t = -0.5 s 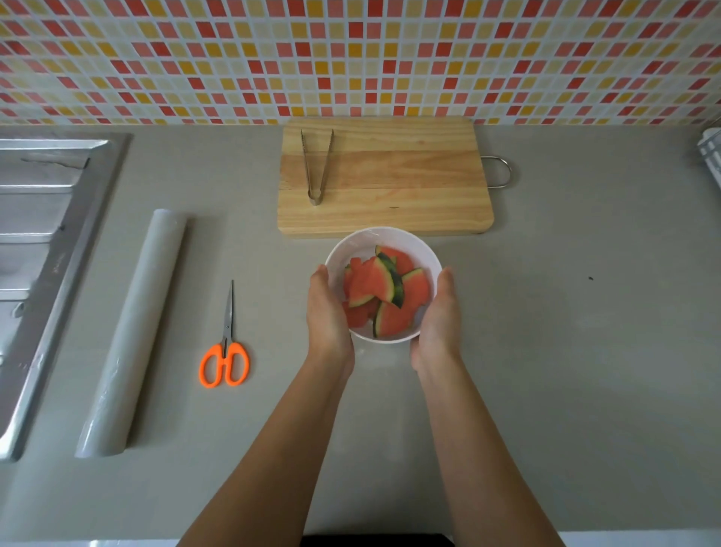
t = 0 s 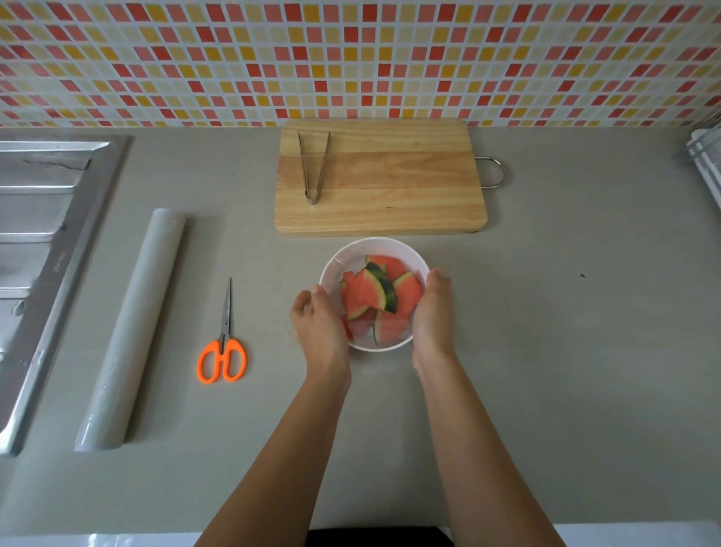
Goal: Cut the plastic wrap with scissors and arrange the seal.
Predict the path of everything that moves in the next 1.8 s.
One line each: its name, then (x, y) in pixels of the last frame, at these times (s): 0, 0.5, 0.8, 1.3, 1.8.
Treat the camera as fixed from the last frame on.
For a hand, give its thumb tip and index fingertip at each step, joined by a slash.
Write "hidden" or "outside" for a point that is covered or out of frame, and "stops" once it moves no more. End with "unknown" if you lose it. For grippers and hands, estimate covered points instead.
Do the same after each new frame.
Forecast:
left hand: (318, 294)/(321, 299) (296, 244)/(322, 237) (281, 290)/(329, 277) (310, 261)/(355, 255) (280, 269)/(311, 252)
right hand: (433, 273)/(413, 274) (492, 299)/(476, 279) (529, 272)/(515, 245) (462, 276)/(413, 271) (456, 255)/(417, 269)

